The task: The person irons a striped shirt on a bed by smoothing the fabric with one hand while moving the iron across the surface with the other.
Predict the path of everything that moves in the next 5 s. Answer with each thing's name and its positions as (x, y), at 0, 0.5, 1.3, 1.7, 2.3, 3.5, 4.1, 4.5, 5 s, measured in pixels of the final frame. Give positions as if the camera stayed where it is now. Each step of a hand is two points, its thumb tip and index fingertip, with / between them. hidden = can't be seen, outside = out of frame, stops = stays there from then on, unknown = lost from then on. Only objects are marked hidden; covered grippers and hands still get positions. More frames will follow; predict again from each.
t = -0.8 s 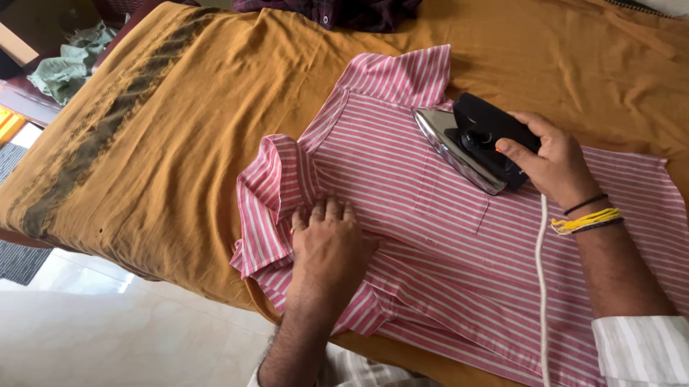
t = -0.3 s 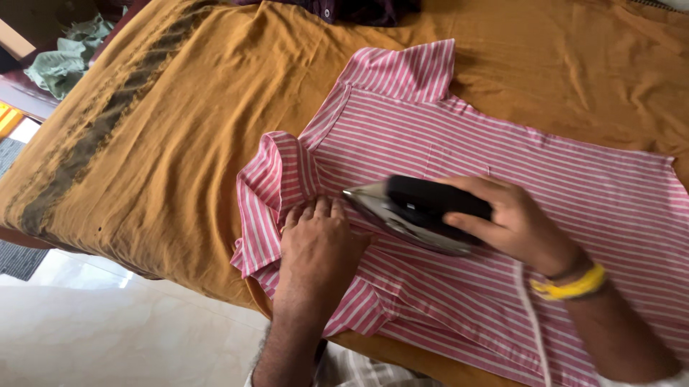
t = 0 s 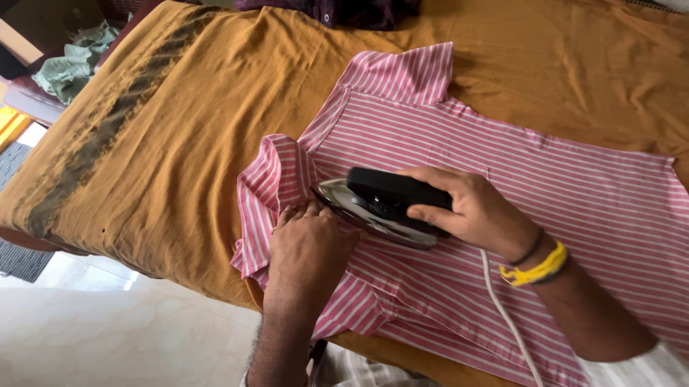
black and steel clothes iron: (385, 205) (517, 224) (572, 232) (608, 222) (586, 190) outside outside (688, 283) (680, 304)
left hand: (362, 233)/(331, 224) (407, 250)/(371, 200) (467, 303)/(452, 236) (475, 311)/(455, 238) (497, 327)/(487, 257) (543, 350)/(535, 267) (547, 341)/(536, 267) (538, 340)/(530, 264) (498, 319)/(475, 238)
right hand: (408, 214)/(394, 176) (546, 239)/(540, 198) (609, 244)/(613, 209) (642, 231)/(646, 198) (612, 193)/(620, 163) outside outside outside outside

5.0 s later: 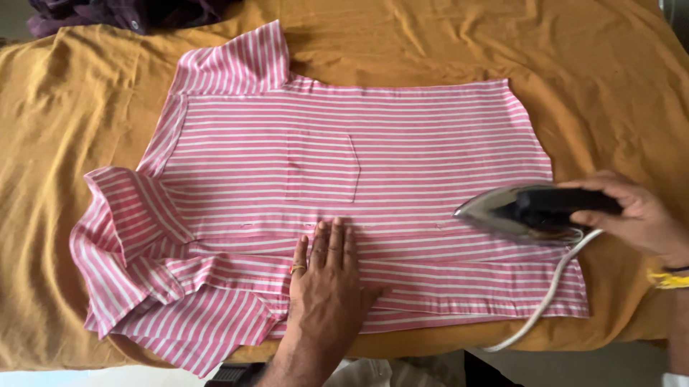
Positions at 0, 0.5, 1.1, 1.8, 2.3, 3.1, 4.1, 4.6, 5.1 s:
black and steel clothes iron: (534, 213) (534, 219) (402, 233) (226, 237) (315, 239) (562, 196) (649, 280) (665, 220) (637, 214)
left hand: (389, 287)/(349, 217) (371, 285)/(335, 222) (299, 266)/(247, 215) (171, 253)/(162, 231) (173, 240)/(158, 232) (365, 267)/(345, 209) (396, 275)/(379, 212) (411, 286)/(392, 222) (404, 332)/(386, 269)
right hand: (576, 217)/(565, 189) (577, 224)/(563, 194) (444, 238)/(427, 194) (272, 232)/(243, 185) (362, 241)/(330, 193) (590, 204)/(602, 166) (687, 298)/(686, 260) (665, 228)/(673, 210) (496, 294)/(492, 285)

